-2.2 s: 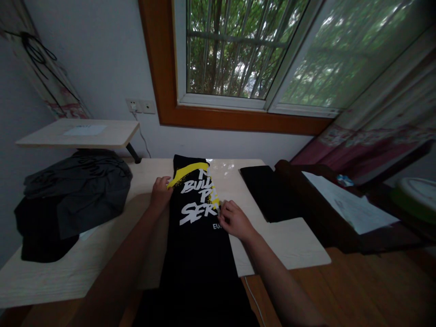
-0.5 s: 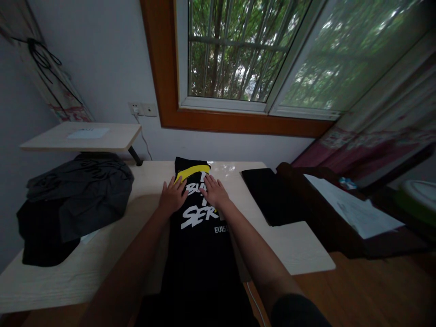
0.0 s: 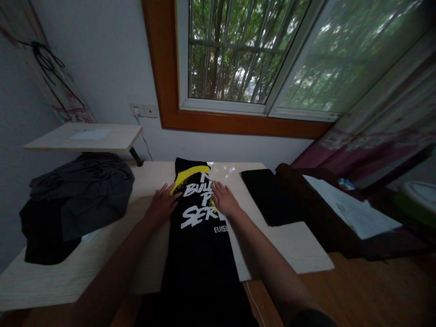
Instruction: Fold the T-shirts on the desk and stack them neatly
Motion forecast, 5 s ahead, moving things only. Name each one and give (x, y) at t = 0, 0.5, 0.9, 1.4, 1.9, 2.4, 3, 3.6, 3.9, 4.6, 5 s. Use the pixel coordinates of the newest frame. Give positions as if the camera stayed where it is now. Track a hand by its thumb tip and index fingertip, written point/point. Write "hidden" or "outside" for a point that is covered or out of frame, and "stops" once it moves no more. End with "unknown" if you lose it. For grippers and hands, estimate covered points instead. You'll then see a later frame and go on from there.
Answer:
black T-shirt with white and yellow print: (198, 225) (198, 226) (198, 227) (198, 227) (198, 227) (195, 215) (193, 207) (193, 210) (192, 227) stops
left hand: (176, 202)/(181, 194) (170, 223)/(181, 214) (172, 237)/(187, 224) (172, 221)/(185, 216) (179, 241)/(192, 235) (174, 222)/(179, 225) (171, 218)/(170, 195) (170, 212)/(172, 199) (166, 229)/(175, 211) (171, 204)/(173, 203) (176, 215)/(169, 195)
right hand: (213, 195)/(211, 186) (226, 216)/(216, 206) (225, 230)/(215, 220) (225, 228)/(216, 224) (222, 234)/(214, 228) (220, 219)/(221, 231) (219, 215)/(214, 198) (219, 214)/(215, 202) (222, 232)/(215, 214) (215, 204)/(211, 204) (214, 207)/(217, 196)

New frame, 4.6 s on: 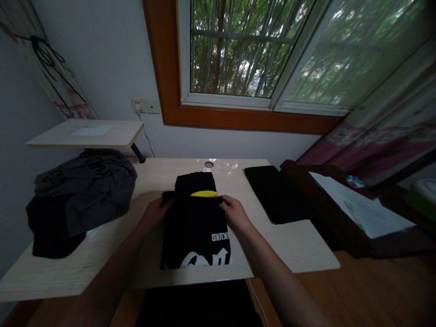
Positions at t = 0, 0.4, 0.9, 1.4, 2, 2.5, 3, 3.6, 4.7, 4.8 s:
black T-shirt with white and yellow print: (196, 223) (195, 221) (191, 233) (190, 232) (191, 227) (192, 221) (192, 217) (193, 217) (197, 184) (196, 183)
left hand: (173, 201)/(175, 200) (178, 211)/(171, 192) (171, 222)/(170, 197) (172, 201)/(172, 186) (177, 195)/(171, 183) (177, 185)/(169, 174) (175, 185)/(168, 174) (176, 246)/(184, 231) (175, 202)/(170, 188) (174, 204)/(168, 189)
right hand: (218, 201)/(213, 201) (217, 204)/(220, 193) (215, 219)/(213, 201) (219, 200)/(215, 199) (213, 193)/(216, 185) (214, 182)/(214, 175) (214, 180)/(210, 176) (217, 212)/(215, 199) (214, 194)/(214, 185) (213, 202)/(212, 192)

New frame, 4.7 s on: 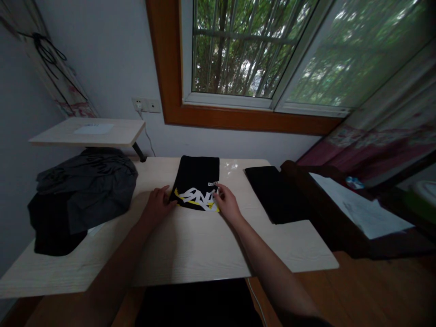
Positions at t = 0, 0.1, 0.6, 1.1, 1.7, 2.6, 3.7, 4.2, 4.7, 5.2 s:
black T-shirt with white and yellow print: (198, 183) (197, 183) (198, 185) (197, 189) (193, 193) stops
left hand: (176, 201)/(171, 187) (175, 203)/(169, 188) (175, 207)/(173, 189) (171, 213)/(174, 210) (174, 208)/(179, 205) (180, 215)/(181, 200) (162, 207)/(173, 202) (167, 205)/(172, 201) (169, 208)/(173, 202) (165, 206)/(173, 204)
right hand: (215, 194)/(215, 185) (214, 202)/(213, 192) (219, 205)/(215, 203) (222, 211)/(217, 206) (220, 204)/(214, 198) (207, 213)/(209, 196) (221, 205)/(216, 205) (220, 208)/(214, 208) (220, 210)/(213, 209) (207, 228)/(208, 214)

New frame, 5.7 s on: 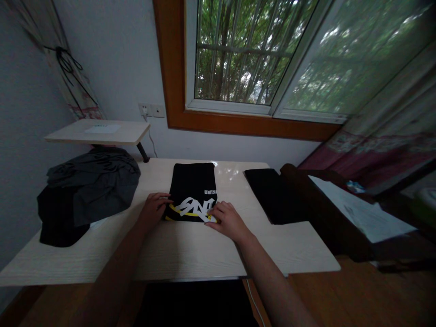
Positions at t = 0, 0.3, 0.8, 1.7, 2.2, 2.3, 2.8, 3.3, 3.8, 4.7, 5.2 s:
left hand: (164, 203)/(173, 202) (161, 202)/(171, 199) (161, 201)/(169, 193) (162, 203)/(171, 197) (165, 201)/(171, 197) (165, 201)/(171, 197) (177, 214)/(182, 204) (174, 218)/(187, 207) (171, 213)/(180, 205) (175, 216)/(179, 207) (175, 218)/(184, 212)
right hand: (206, 225)/(208, 215) (207, 222)/(208, 215) (212, 214)/(209, 215) (212, 221)/(209, 215) (214, 223)/(210, 217) (215, 223)/(210, 217) (215, 221)/(214, 219) (219, 218)/(216, 215) (219, 217)/(216, 213) (222, 215)/(216, 210) (228, 210)/(223, 209)

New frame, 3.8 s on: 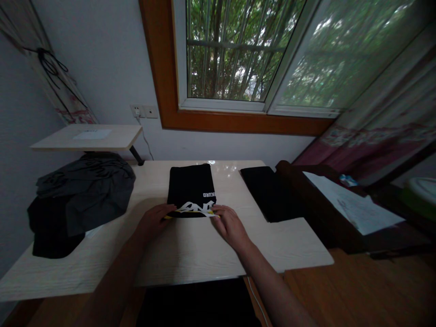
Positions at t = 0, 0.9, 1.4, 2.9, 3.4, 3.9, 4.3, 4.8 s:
black T-shirt with white and yellow print: (191, 193) (192, 195) (195, 197) (193, 208) (188, 208) (191, 211) (192, 211) (195, 209)
left hand: (167, 217)/(176, 209) (172, 220)/(175, 211) (172, 222)/(181, 216) (175, 220)/(177, 221) (168, 204)/(167, 212) (177, 211)/(170, 192) (170, 204)/(167, 192) (173, 211)/(167, 191)
right hand: (215, 219)/(212, 216) (219, 217)/(212, 212) (224, 212)/(219, 210) (222, 214)/(219, 215) (213, 221)/(211, 210) (214, 218)/(211, 207) (218, 215)/(211, 206) (220, 212)/(216, 201)

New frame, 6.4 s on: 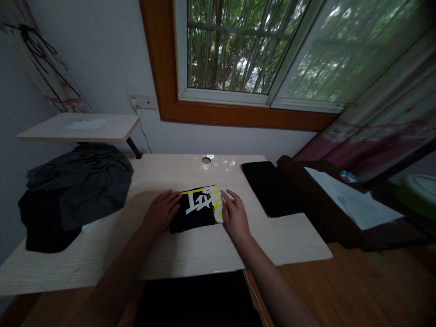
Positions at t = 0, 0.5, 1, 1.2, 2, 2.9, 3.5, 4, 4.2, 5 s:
left hand: (179, 207)/(183, 196) (179, 207)/(183, 195) (179, 206)/(183, 195) (178, 206)/(182, 194) (178, 220)/(184, 220) (179, 210)/(186, 201) (176, 208)/(183, 200) (181, 191)/(177, 181) (187, 188)/(176, 173) (178, 188)/(179, 177)
right hand: (227, 206)/(220, 195) (184, 208)/(186, 193) (208, 204)/(208, 190) (211, 211)/(210, 196) (219, 187)/(212, 181) (217, 207)/(215, 194) (222, 205)/(215, 194) (216, 212)/(213, 196) (216, 212)/(212, 197) (209, 225)/(207, 222)

